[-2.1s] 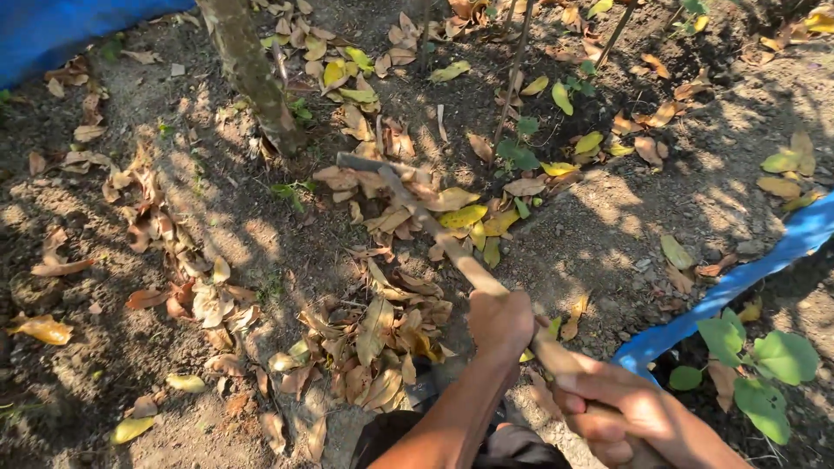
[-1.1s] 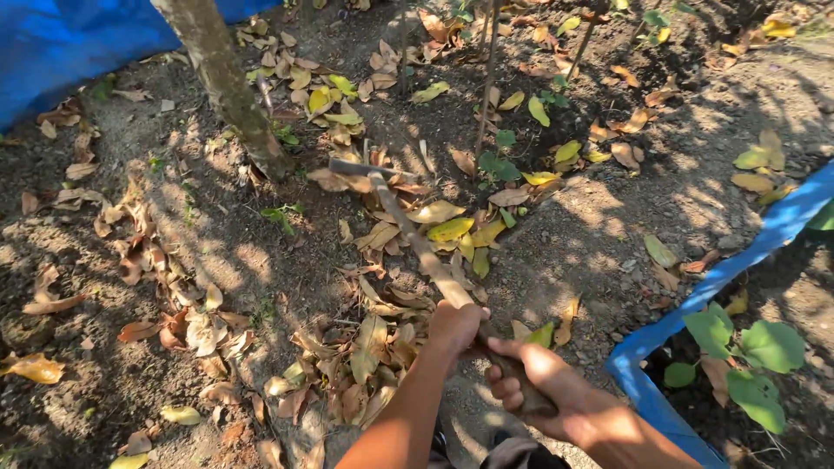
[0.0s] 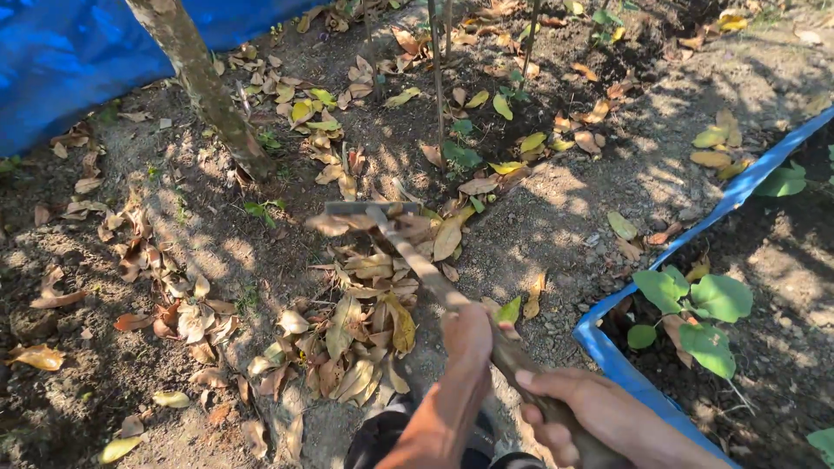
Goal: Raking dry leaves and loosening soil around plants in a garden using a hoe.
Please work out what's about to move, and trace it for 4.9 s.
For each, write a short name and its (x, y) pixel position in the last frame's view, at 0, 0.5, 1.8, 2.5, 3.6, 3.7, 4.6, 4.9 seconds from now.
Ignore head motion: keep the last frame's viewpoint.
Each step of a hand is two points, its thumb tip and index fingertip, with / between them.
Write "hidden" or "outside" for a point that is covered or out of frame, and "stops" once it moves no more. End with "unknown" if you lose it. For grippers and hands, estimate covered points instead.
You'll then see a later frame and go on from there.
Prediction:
wooden-handled rake: (433, 279) (390, 232) (410, 360) (523, 423) (706, 149) (727, 122) (813, 19) (788, 43)
clump of dry leaves: (365, 224) (350, 187) (361, 292) (430, 342) (677, 47) (697, 27) outside outside
left hand: (476, 303)/(482, 306) (425, 262)/(429, 267) (446, 375)/(449, 382) (581, 447)/(573, 457) (740, 197)/(721, 204) (753, 167)/(731, 174) (794, 60)/(790, 72) (766, 85)/(762, 96)
right hand: (525, 379)/(534, 404) (417, 281)/(406, 290) outside outside (720, 223)/(712, 246) (739, 177)/(729, 198) (793, 36)/(785, 41) (786, 51)/(769, 52)

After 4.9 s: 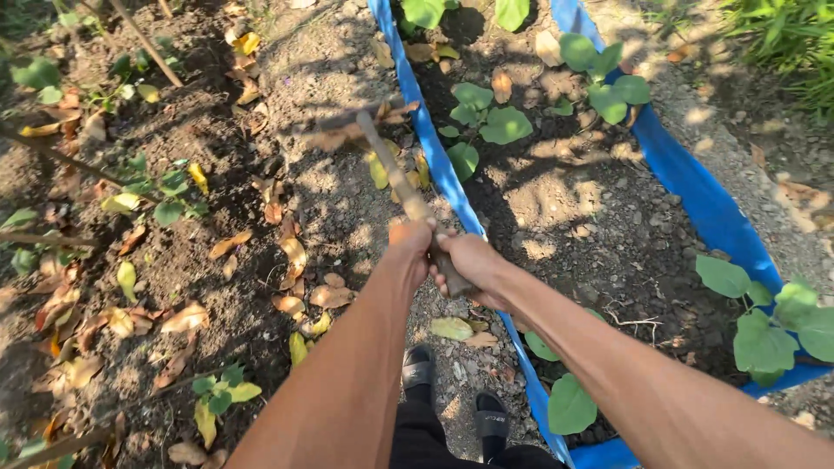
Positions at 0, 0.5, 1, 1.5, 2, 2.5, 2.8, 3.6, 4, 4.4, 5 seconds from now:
wooden-handled rake: (405, 193) (429, 230) (423, 196) (409, 185) (446, 272) (510, 353) (468, 289) (479, 352) (436, 253) (439, 270) (489, 358)
clump of dry leaves: (341, 134) (349, 140) (346, 130) (346, 120) (375, 186) (423, 259) (390, 207) (396, 251) (373, 169) (373, 180) (397, 227)
left hand: (433, 219)/(444, 228) (462, 274)/(469, 275) (454, 225)/(458, 229) (441, 213)/(442, 217) (476, 298)/(477, 303) (553, 370)/(556, 380) (496, 298)/(499, 302) (519, 380)/(517, 377) (464, 271)/(466, 273) (470, 301)/(468, 303) (515, 390)/(511, 390)
right hand: (438, 236)/(430, 253) (480, 300)/(469, 315) (477, 254)/(474, 272) (450, 237)/(446, 249) (513, 374)/(507, 383) outside (554, 406)/(550, 423) outside (492, 370)/(490, 388) (487, 370)/(484, 387) outside

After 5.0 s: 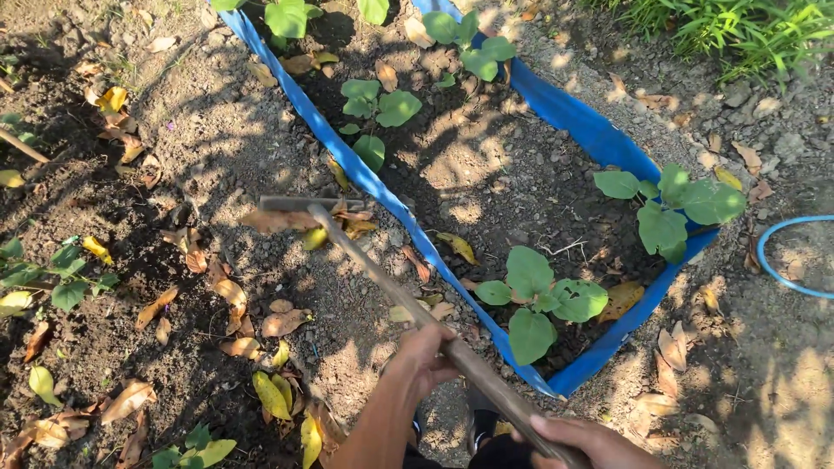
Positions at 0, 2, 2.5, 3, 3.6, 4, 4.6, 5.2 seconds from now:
wooden-handled rake: (420, 313) (521, 383) (449, 368) (526, 462) outside outside outside outside
clump of dry leaves: (297, 220) (399, 338) (347, 315) (397, 392) outside outside outside (240, 435)
left hand: (449, 332)/(448, 334) (584, 393)/(584, 400) (481, 366)/(482, 367) outside outside outside outside outside

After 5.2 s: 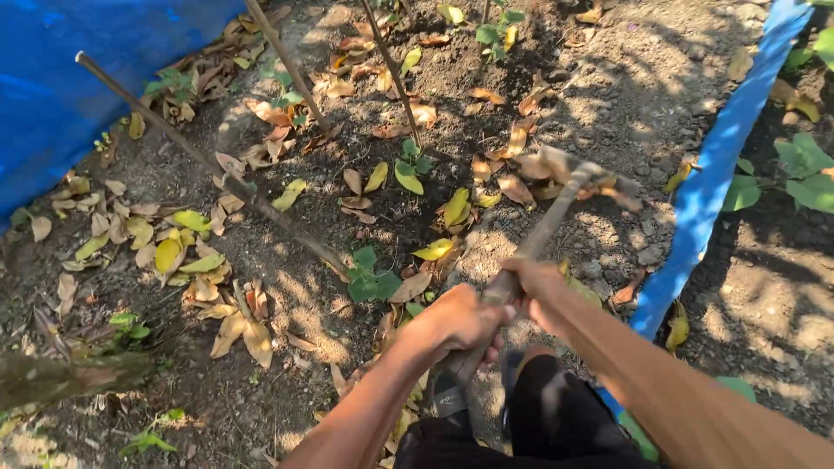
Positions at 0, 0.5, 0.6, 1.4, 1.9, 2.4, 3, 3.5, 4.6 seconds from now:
wooden-handled rake: (530, 250) (576, 108) (564, 111) (579, 187) (544, 247) (563, 152) (562, 216) (496, 326) (540, 280)
clump of dry leaves: (560, 176) (572, 44) (562, 44) (565, 114) (534, 171) (549, 92) (559, 133) (499, 227) (542, 220)
left hand: (511, 311)/(502, 326) (592, 155)/(588, 165) (590, 152)/(586, 160) (605, 241)/(607, 255) (570, 333)/(571, 343) (596, 212)/(595, 227) (581, 273)/(583, 277) (506, 424)/(509, 420) (547, 367)/(556, 385)
right hand: (503, 256)/(505, 262) (564, 135)/(561, 145) (561, 143)/(557, 156) (572, 221)/(565, 222) (535, 273)/(529, 276) (550, 173)/(545, 185) (553, 248)/(551, 258) (483, 371)/(483, 383) (521, 298)/(512, 308)

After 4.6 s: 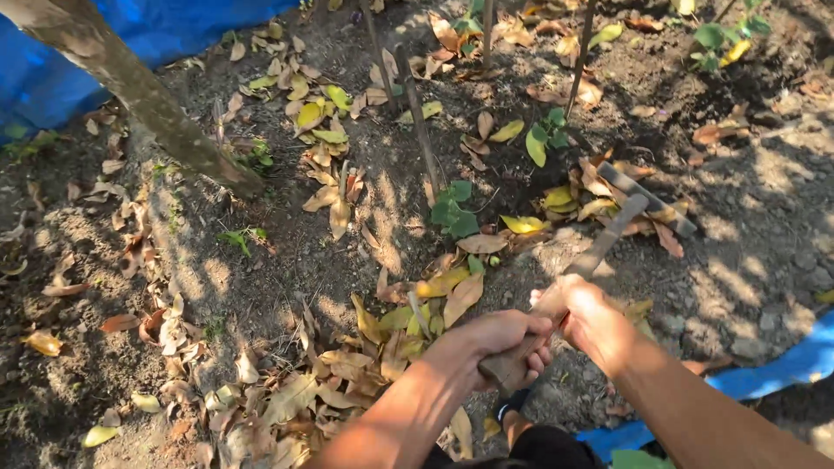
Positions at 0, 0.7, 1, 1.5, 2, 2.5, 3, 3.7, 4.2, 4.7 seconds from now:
wooden-handled rake: (585, 264) (415, 397) (449, 344) (465, 303) (372, 394) (438, 341) (543, 256) (392, 371) (447, 348) (455, 362)
clump of dry leaves: (616, 212) (430, 324) (456, 272) (475, 247) (406, 319) (467, 257) (556, 217) (422, 294) (461, 303) (466, 308)
left hand: (547, 323)/(547, 340) outside (409, 463)/outside (447, 370)/(451, 382) outside (391, 456)/(384, 467) (540, 302)/(541, 303) (355, 438)/(358, 449) (415, 426)/(405, 451) (387, 462)/(387, 460)
right hand: (561, 281)/(549, 287) (416, 399)/(410, 407) (453, 348)/(446, 356) (455, 330)/(462, 335) (348, 421)/(358, 427) (443, 342)/(439, 346) (531, 280)/(528, 281) (370, 397)/(368, 409) (453, 344)/(440, 355) (457, 357)/(448, 365)

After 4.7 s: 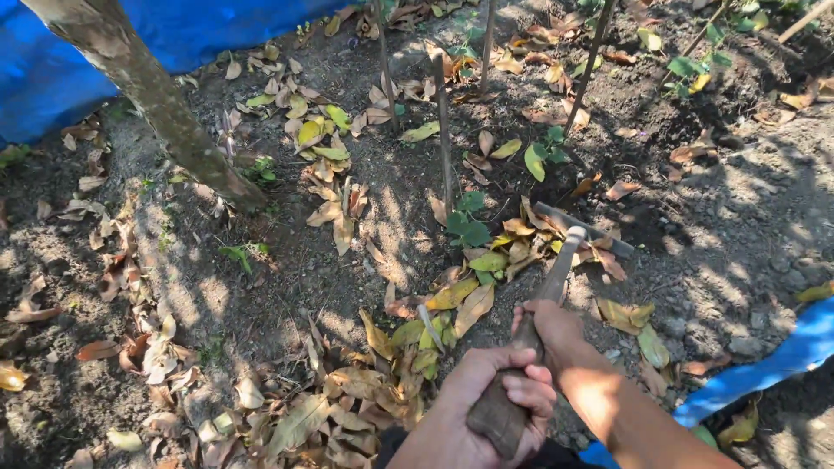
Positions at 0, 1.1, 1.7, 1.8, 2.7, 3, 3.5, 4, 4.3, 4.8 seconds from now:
wooden-handled rake: (550, 292) (463, 327) (382, 439) outside outside outside outside outside outside outside
clump of dry leaves: (560, 242) (475, 268) (391, 357) (383, 385) outside outside (263, 440) (307, 395) (296, 401) outside
left hand: (528, 356)/(527, 355) (437, 397)/(433, 399) outside outside outside outside outside outside outside outside
right hand: (528, 305)/(520, 312) (473, 337)/(457, 345) (390, 450)/(393, 451) outside outside outside outside outside outside outside

